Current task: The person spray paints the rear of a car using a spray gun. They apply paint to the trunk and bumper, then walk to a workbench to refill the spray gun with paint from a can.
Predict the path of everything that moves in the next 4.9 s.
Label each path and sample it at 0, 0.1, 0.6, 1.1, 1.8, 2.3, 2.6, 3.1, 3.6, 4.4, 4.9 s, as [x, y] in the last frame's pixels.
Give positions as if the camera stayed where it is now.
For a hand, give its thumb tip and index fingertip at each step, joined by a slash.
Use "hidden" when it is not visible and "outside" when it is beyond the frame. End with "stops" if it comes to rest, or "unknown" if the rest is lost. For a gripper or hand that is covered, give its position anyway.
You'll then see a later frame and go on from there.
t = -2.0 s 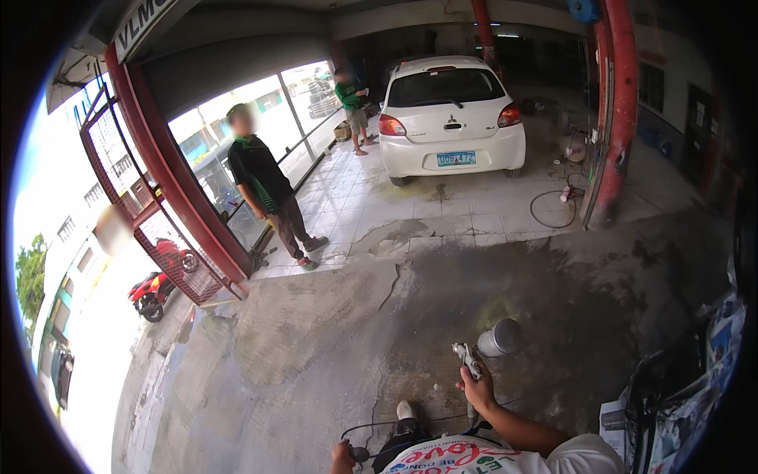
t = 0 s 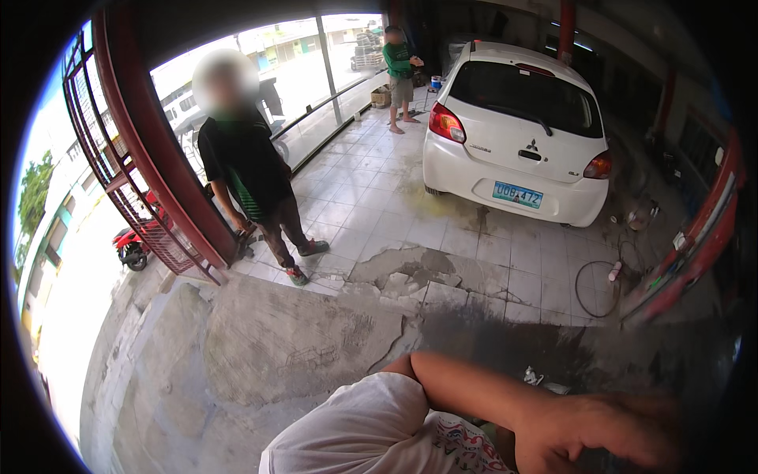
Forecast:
metal spray gun with cup: [537, 378] [535, 373] [536, 343] [537, 348] [536, 346] [531, 349] [529, 347] [542, 357] [583, 390] [627, 375] [663, 384]
round metal cup lid: hidden hidden hidden [570, 359] [569, 357] [565, 362] [565, 358] [576, 369] [601, 405] [640, 385] [667, 399]
thin blue air hose: hidden hidden hidden hidden hidden hidden hidden hidden [503, 378] [635, 416] [656, 405]
right hand: [518, 389]/[520, 389] [517, 383]/[519, 383] [512, 357]/[516, 358] [522, 349]/[535, 348] [520, 344]/[529, 343] [517, 347]/[527, 346] [515, 348]/[522, 345] [531, 362]/[536, 358] [571, 394]/[573, 392] [618, 372]/[625, 376] [659, 374]/[663, 382]

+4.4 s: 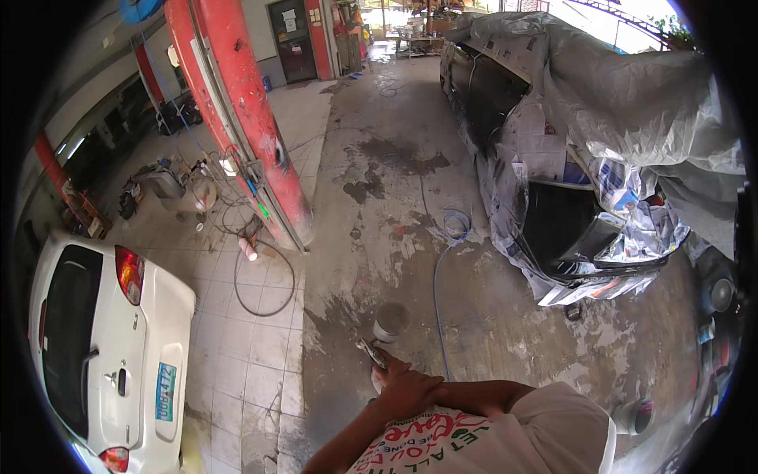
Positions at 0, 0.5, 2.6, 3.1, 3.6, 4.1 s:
metal spray gun with cup: [377, 346] [397, 252] [342, 70] [341, 67] [324, 56] [341, 46]
round metal cup lid: [393, 316] [422, 239] [345, 65] [343, 61] [325, 52] [345, 42]
thin blue air hose: [438, 320] [427, 269] [359, 67] [344, 65] [333, 64] [336, 55]
left hand: [439, 393]/[438, 379] [357, 225]/[366, 224] [335, 94]/[335, 95] [340, 71]/[340, 70] [328, 59]/[328, 58] [340, 50]/[342, 49]
right hand: [372, 368]/[377, 347] [381, 265]/[395, 250] [342, 72]/[341, 70] [343, 67]/[343, 67] [351, 76]/[352, 79] [349, 74]/[350, 76]

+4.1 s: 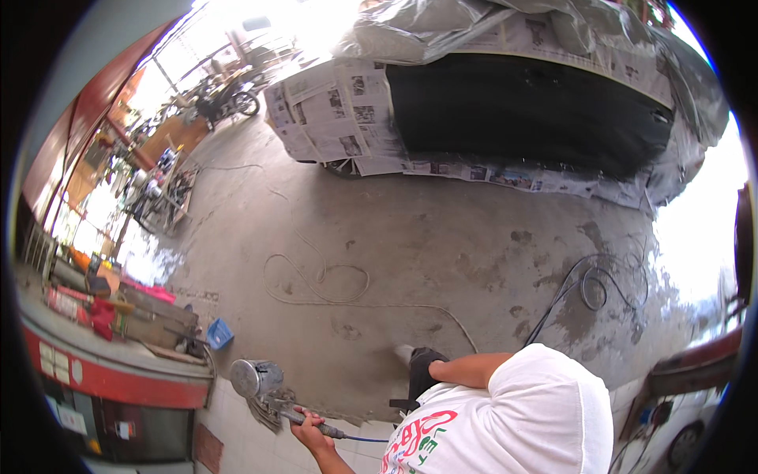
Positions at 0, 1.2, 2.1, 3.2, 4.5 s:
metal spray gun with cup: [277, 405] [162, 296] [150, 308] outside hidden
round metal cup lid: [244, 379] [158, 281] [142, 303] outside hidden
thin blue air hose: [365, 440] [182, 322] hidden hidden hidden
left hand: [313, 415]/[299, 406] [173, 304]/[170, 301] [160, 302]/[157, 304] [215, 459]/[219, 464] unknown
right hand: [422, 382]/[423, 378] [227, 288]/[236, 280] [126, 243]/[118, 235] [188, 398]/[196, 403] outside

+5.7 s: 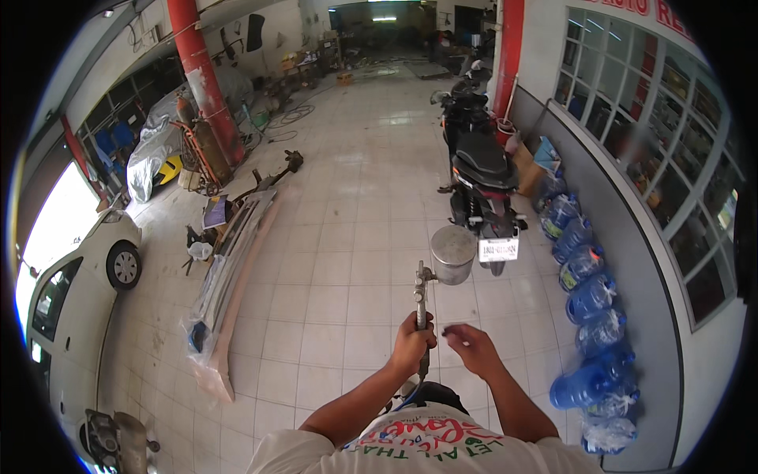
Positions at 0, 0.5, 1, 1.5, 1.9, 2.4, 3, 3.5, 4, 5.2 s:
metal spray gun with cup: [424, 282] [366, 188] [400, 130] [383, 99] [386, 79] [394, 67] [383, 62] [375, 52] [358, 47] [328, 46]
round metal cup lid: [454, 245] [384, 163] [415, 113] [390, 85] [393, 69] [400, 60] [386, 56] [376, 48] [357, 42] [328, 43]
thin blue air hose: hidden hidden [386, 165] [384, 115] hidden hidden hidden hidden [366, 51] [337, 49]
left hand: [429, 337]/[430, 324] [377, 215]/[378, 210] [357, 199]/[360, 206] [351, 181]/[349, 188] [355, 132]/[357, 134] [374, 92]/[375, 94] [381, 62]/[384, 65] [377, 52]/[378, 55] [358, 47]/[359, 48] [330, 46]/[330, 47]
right hand: [446, 344]/[445, 338] [359, 201]/[365, 208] [391, 139]/[393, 140] [380, 102]/[383, 101] [385, 82]/[388, 82] [392, 70]/[394, 69] [383, 62]/[385, 62] [377, 54]/[377, 53] [363, 54]/[364, 52] [342, 58]/[340, 58]

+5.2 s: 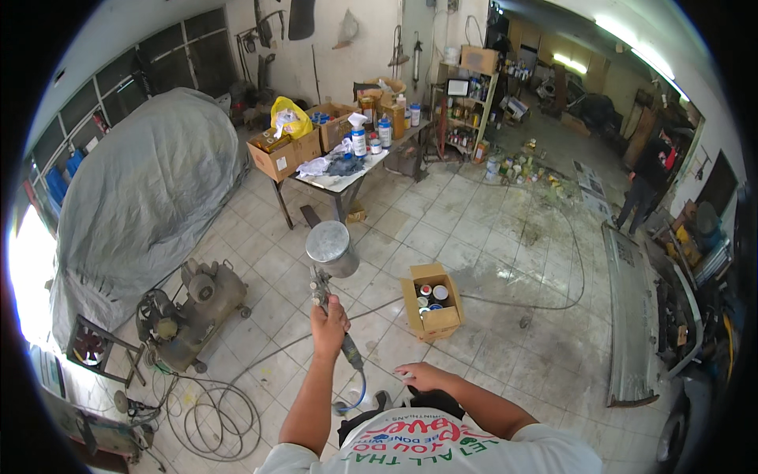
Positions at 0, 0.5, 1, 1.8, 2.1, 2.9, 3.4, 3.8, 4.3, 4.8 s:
metal spray gun with cup: [322, 287] [324, 207] [329, 161] [333, 149] [333, 157] [326, 159] [329, 152] [329, 158] [322, 160] [321, 160]
round metal cup lid: [327, 242] [324, 184] [334, 147] [340, 122] [340, 130] [353, 156] stops
white paper cone strainer: [358, 120] [358, 120] [358, 120] [358, 120] [358, 120] [358, 120] [359, 107] [337, 150] [327, 156] [325, 155]
thin blue air hose: [361, 393] [345, 269] hidden hidden [332, 164] hidden hidden hidden hidden hidden
left hand: [334, 297]/[335, 302] [329, 209]/[328, 219] [335, 162]/[333, 169] [336, 148]/[338, 153] [336, 154]/[340, 162] [328, 157]/[332, 164] [332, 150]/[335, 157] [332, 155]/[335, 159] [327, 159]/[329, 161] [324, 158]/[326, 162]
right hand: [407, 380]/[397, 368] [400, 204]/[394, 204] [395, 78]/[378, 72] [341, 125]/[336, 116] [343, 129]/[336, 124] [359, 158]/[361, 159] [364, 114]/[364, 112] [357, 125]/[354, 117] [359, 145]/[364, 134] [358, 129]/[358, 121]

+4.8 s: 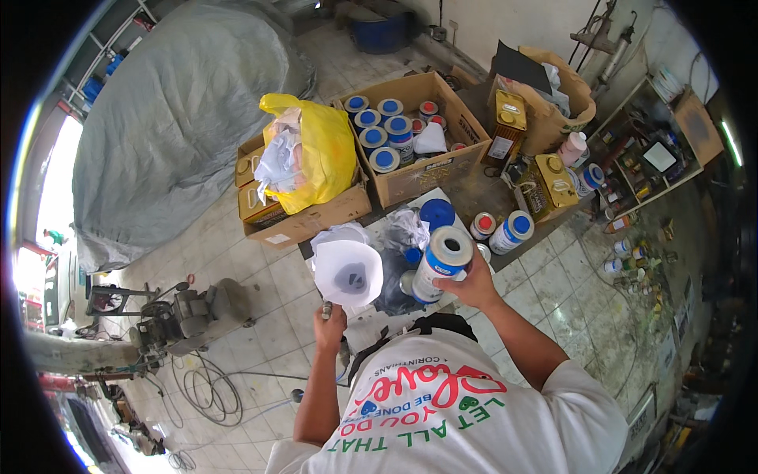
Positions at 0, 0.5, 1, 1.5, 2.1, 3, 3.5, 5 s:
metal spray gun with cup: [327, 308] [334, 301] [337, 297] [338, 298] [339, 297] [340, 295] [341, 294] [347, 295]
white paper cone strainer: [348, 273] [364, 267] [369, 263] [369, 263] [373, 263] [374, 263] [376, 263] [381, 263]
tall blue and white paint can: [441, 264] [409, 229] [401, 218] [400, 216] [402, 214] [406, 214] [409, 205] [415, 244]
left hand: [337, 299]/[338, 314] [343, 295]/[347, 311] [346, 293]/[350, 309] [347, 293]/[351, 310] [349, 294]/[351, 306] [348, 291]/[352, 306] [350, 289]/[353, 306] [357, 289]/[358, 303]
right hand: [434, 284]/[450, 238] [417, 256]/[385, 212] [409, 249]/[362, 224] [401, 240]/[360, 230] [404, 237]/[361, 231] [408, 238]/[360, 230] [413, 230]/[363, 222] [419, 268]/[413, 214]

